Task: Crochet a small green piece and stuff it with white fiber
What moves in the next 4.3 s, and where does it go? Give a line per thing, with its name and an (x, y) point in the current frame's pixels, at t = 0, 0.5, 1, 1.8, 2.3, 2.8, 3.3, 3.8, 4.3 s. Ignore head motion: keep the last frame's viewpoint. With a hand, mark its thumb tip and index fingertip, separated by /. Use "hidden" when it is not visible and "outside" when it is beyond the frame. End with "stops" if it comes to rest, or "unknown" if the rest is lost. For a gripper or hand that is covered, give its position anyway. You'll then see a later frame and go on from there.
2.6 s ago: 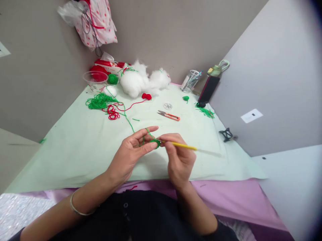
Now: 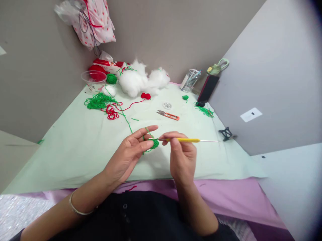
yellow-handled crochet hook: (185, 140) (188, 139) (193, 143) (175, 155) (184, 141) (186, 151) (190, 144) (190, 147) (184, 135)
small green crochet piece: (154, 143) (151, 144) (154, 142) (151, 140) (156, 144) (148, 142) (152, 143) (148, 140) (153, 144)
right hand: (172, 139)/(164, 137) (174, 139)/(166, 139) (177, 140)/(169, 139) (160, 145)/(152, 141) (169, 138)/(162, 136) (168, 146)/(158, 143) (176, 141)/(167, 140) (172, 141)/(165, 137) (176, 135)/(167, 136)

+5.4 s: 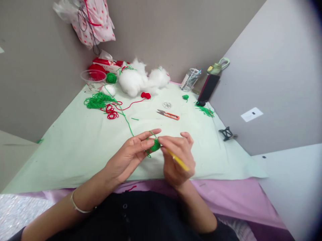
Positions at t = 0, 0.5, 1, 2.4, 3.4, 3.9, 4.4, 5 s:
yellow-handled crochet hook: (179, 161) (186, 134) (168, 167) (192, 142) (188, 140) (192, 154) (186, 143) (184, 142)
left hand: (156, 138)/(160, 129) (157, 142)/(159, 129) (158, 141)/(156, 126) (157, 145)/(157, 129) (159, 140)/(159, 126) (156, 142)/(155, 127) (160, 140)/(160, 127) (159, 141)/(159, 127)
right hand: (166, 144)/(159, 141) (177, 135)/(169, 136) (161, 146)/(154, 144) (176, 142)/(168, 141) (174, 138)/(166, 135) (172, 146)/(161, 141) (172, 139)/(166, 137) (169, 139)/(162, 137)

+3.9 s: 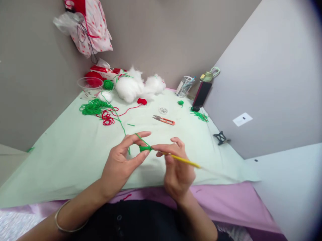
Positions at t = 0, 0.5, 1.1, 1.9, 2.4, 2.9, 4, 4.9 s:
yellow-handled crochet hook: (184, 161) (178, 149) (176, 149) (186, 152) (179, 158) (178, 141) (181, 156) (160, 173)
left hand: (149, 149)/(149, 134) (153, 147)/(153, 133) (152, 148)/(153, 134) (148, 145)/(152, 134) (150, 145)/(154, 139) (152, 150)/(154, 138) (151, 144)/(155, 138) (149, 149)/(148, 132)
right hand: (164, 153)/(154, 149) (166, 146)/(159, 144) (162, 146)/(156, 144) (170, 148)/(161, 145) (163, 149)/(157, 146) (171, 142)/(162, 144) (164, 148)/(158, 144) (154, 154)/(146, 150)

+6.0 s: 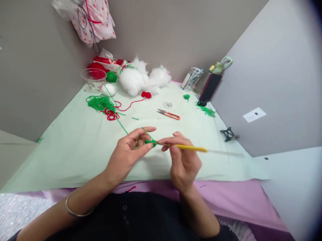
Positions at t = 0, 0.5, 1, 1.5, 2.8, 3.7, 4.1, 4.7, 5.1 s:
yellow-handled crochet hook: (191, 148) (194, 143) (197, 144) (188, 137) (182, 142) (177, 161) (188, 147) (187, 140) (192, 146)
small green crochet piece: (151, 143) (155, 146) (151, 141) (154, 143) (157, 145) (156, 146) (159, 145) (159, 145) (154, 145)
right hand: (169, 145)/(162, 142) (178, 142)/(171, 140) (178, 141)/(172, 137) (178, 137)/(171, 137) (168, 140)/(162, 138) (165, 147)/(158, 144) (167, 142)/(161, 139) (173, 138)/(167, 137) (175, 144)/(167, 142)

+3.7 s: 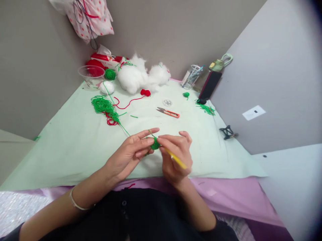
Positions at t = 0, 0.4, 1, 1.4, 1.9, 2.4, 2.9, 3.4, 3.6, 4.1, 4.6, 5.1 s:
yellow-handled crochet hook: (176, 159) (187, 144) (186, 137) (191, 143) (187, 139) (195, 140) (187, 133) (171, 172) (180, 159) (172, 160) (184, 140) (193, 141)
left hand: (156, 137)/(159, 129) (159, 139)/(159, 126) (158, 140)/(159, 128) (156, 140)/(156, 127) (156, 138)/(158, 126) (154, 135)/(157, 127) (156, 141)/(158, 128) (155, 142)/(155, 124) (156, 138)/(158, 128) (158, 139)/(159, 127) (160, 144)/(159, 129) (159, 141)/(155, 139)
right hand: (164, 144)/(157, 141) (166, 140)/(160, 136) (172, 135)/(166, 134) (174, 142)/(166, 140) (175, 138)/(166, 137) (178, 137)/(172, 134) (177, 134)/(170, 135) (157, 148)/(151, 147) (165, 145)/(157, 142) (160, 143)/(153, 140) (170, 138)/(164, 135) (176, 139)/(171, 138)

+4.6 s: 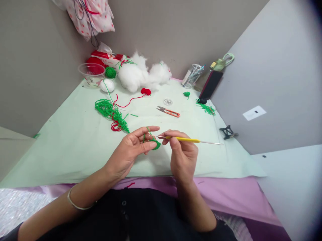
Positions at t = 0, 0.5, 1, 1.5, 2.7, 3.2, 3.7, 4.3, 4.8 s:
yellow-handled crochet hook: (185, 139) (193, 140) (194, 140) (194, 141) (188, 143) (194, 144) (191, 139) (193, 137) (206, 133)
small green crochet piece: (156, 144) (155, 143) (155, 143) (155, 144) (158, 144) (154, 141) (156, 142) (154, 138) (207, 147)
loose green yarn: (109, 112) (109, 112) (109, 112) (109, 112) (109, 112) (109, 112) (109, 112) (109, 112) (101, 104)
left hand: (160, 143)/(159, 128) (159, 140)/(155, 138) (158, 138)/(156, 139) (157, 138)/(156, 140) (161, 144)/(155, 119) (157, 140)/(152, 118) (158, 137)/(158, 123) (157, 136)/(160, 127) (144, 134)/(150, 123)
right hand: (170, 137)/(165, 134) (177, 138)/(171, 137) (178, 138)/(173, 137) (177, 138)/(172, 138) (172, 139)/(166, 137) (174, 141)/(165, 138) (176, 138)/(168, 137) (176, 136)/(169, 134) (208, 131)/(200, 136)

